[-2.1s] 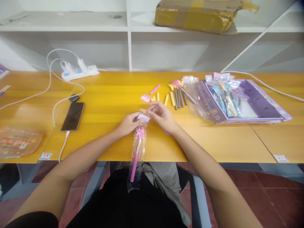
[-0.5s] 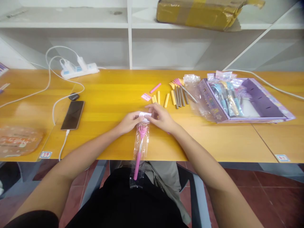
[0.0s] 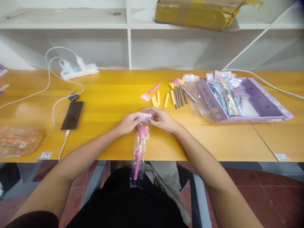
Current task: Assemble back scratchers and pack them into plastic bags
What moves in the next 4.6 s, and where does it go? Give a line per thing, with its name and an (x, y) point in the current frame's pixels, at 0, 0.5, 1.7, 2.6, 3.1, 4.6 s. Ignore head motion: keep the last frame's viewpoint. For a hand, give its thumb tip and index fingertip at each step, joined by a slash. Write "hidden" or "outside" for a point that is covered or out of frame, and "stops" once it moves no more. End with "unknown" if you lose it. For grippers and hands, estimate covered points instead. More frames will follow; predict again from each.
bagged pink back scratcher: (140, 149) (143, 140) (239, 99) stops
pink handle grip: (155, 88) (155, 88) (155, 88) (155, 88) (155, 88) (143, 114)
telescopic metal rod with pink claw: (185, 91) (185, 91) (185, 91) (179, 87) hidden (160, 98)
left hand: (145, 118)/(146, 120) (147, 125)/(147, 114) (138, 110)/(141, 110) (140, 112)/(142, 113) (141, 114)/(143, 115) (144, 115)/(146, 116)
right hand: (147, 121)/(142, 112) (150, 113)/(148, 105) (237, 104)/(238, 105) (183, 92)/(185, 92) unknown

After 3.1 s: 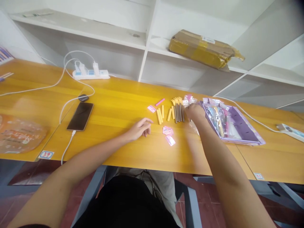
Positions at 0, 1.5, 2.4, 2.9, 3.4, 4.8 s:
pink handle grip: (160, 102) (147, 123) (147, 125) (147, 125) (146, 125) (144, 126)
telescopic metal rod with pink claw: hidden (183, 114) (195, 120) (194, 120) (193, 119) (192, 121)
left hand: (151, 124)/(152, 124) (154, 125)/(153, 126) (154, 127)/(157, 123) (154, 127)/(157, 123) (155, 126)/(156, 125) (156, 126)/(154, 130)

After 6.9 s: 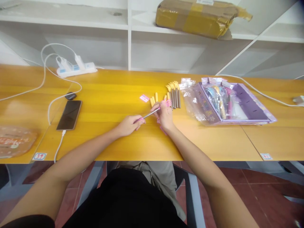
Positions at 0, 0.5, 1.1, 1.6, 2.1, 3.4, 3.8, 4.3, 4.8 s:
pink handle grip: (138, 120) (138, 121) (138, 121) (138, 121) (138, 121) (137, 127) (93, 121) (96, 132) (97, 130)
telescopic metal rod with pink claw: (157, 110) (155, 110) (154, 112) (152, 112) (152, 113) (153, 128) (162, 126) (165, 139) (165, 139)
left hand: (145, 120)/(144, 124) (145, 120)/(143, 125) (144, 121)/(142, 126) (145, 121)/(140, 126) (145, 121)/(139, 126) (145, 131)/(139, 131) (102, 124)/(97, 126) (101, 133)/(96, 133) (101, 133)/(100, 132)
right hand: (164, 99)/(153, 112) (159, 101)/(150, 115) (157, 103)/(149, 116) (156, 103)/(147, 117) (154, 104)/(146, 118) (159, 129)/(157, 128) (222, 133)/(211, 129) (226, 145)/(222, 140) (225, 150)/(218, 145)

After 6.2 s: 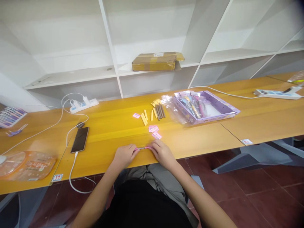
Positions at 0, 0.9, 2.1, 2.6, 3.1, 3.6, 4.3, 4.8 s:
pink handle grip: (134, 149) (101, 155) (108, 150) (133, 150) (134, 150) (118, 150) (105, 158) (108, 152)
telescopic metal rod with pink claw: (145, 148) (156, 149) (157, 143) (144, 149) (145, 149) (149, 146) (160, 151) (162, 142)
left hand: (138, 150)/(134, 152) (103, 155)/(99, 159) (111, 151)/(112, 151) (138, 151)/(137, 151) (137, 151)/(136, 151) (120, 150)/(120, 152) (108, 159)/(108, 158) (111, 154)/(114, 151)
right hand: (150, 148)/(147, 148) (209, 144)/(205, 144) (203, 138)/(200, 138) (150, 148)/(147, 148) (149, 149)/(146, 148) (175, 143)/(172, 143) (210, 147)/(207, 146) (213, 134)/(208, 130)

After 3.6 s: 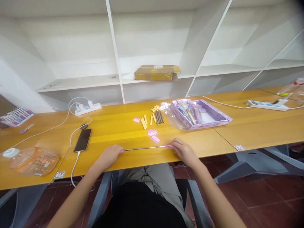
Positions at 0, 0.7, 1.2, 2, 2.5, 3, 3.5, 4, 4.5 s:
pink handle grip: (119, 151) (107, 157) (110, 152) (131, 131) (131, 132) (131, 133) (130, 131) (125, 132) (130, 136)
telescopic metal rod with pink claw: (148, 148) (159, 153) (160, 144) (141, 125) (140, 126) (141, 127) (135, 122) (129, 119) (135, 122)
clear plastic bag: hidden hidden hidden hidden (171, 114) (173, 114) (156, 109) (133, 123) (140, 130)
left hand: (120, 150)/(120, 153) (109, 158)/(109, 158) (112, 153)/(115, 151) (134, 131)/(134, 132) (134, 131)/(134, 134) (134, 131)/(134, 135) (134, 132)/(136, 130) (132, 129)/(132, 131) (137, 136)/(137, 138)
right hand: (173, 146)/(169, 146) (205, 151)/(203, 150) (207, 138)/(203, 135) (152, 123)/(150, 124) (178, 121)/(177, 117) (179, 120)/(179, 117) (149, 115)/(147, 115) (137, 123)/(135, 126) (132, 127)/(131, 131)

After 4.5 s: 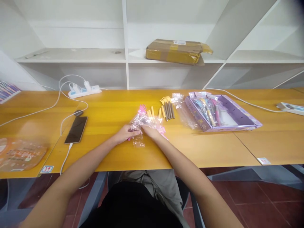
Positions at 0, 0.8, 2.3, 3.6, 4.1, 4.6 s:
pink handle grip: (132, 132) (142, 123) (143, 125) (135, 120) (131, 121) (129, 121)
telescopic metal rod with pink claw: (140, 115) (131, 121) (131, 121) (119, 114) (118, 109) (120, 109)
clear plastic bag: (145, 125) (113, 106) (112, 109) (110, 112) (120, 110) (121, 111)
left hand: (141, 133)/(141, 134) (120, 111)/(122, 112) (131, 119)/(132, 119) (122, 112)/(123, 113) (134, 121)/(135, 123) (133, 120)/(134, 123)
right hand: (135, 120)/(134, 125) (139, 122)/(139, 124) (137, 124)/(137, 118) (140, 122)/(142, 120) (134, 125)/(134, 121) (135, 127)/(135, 127)

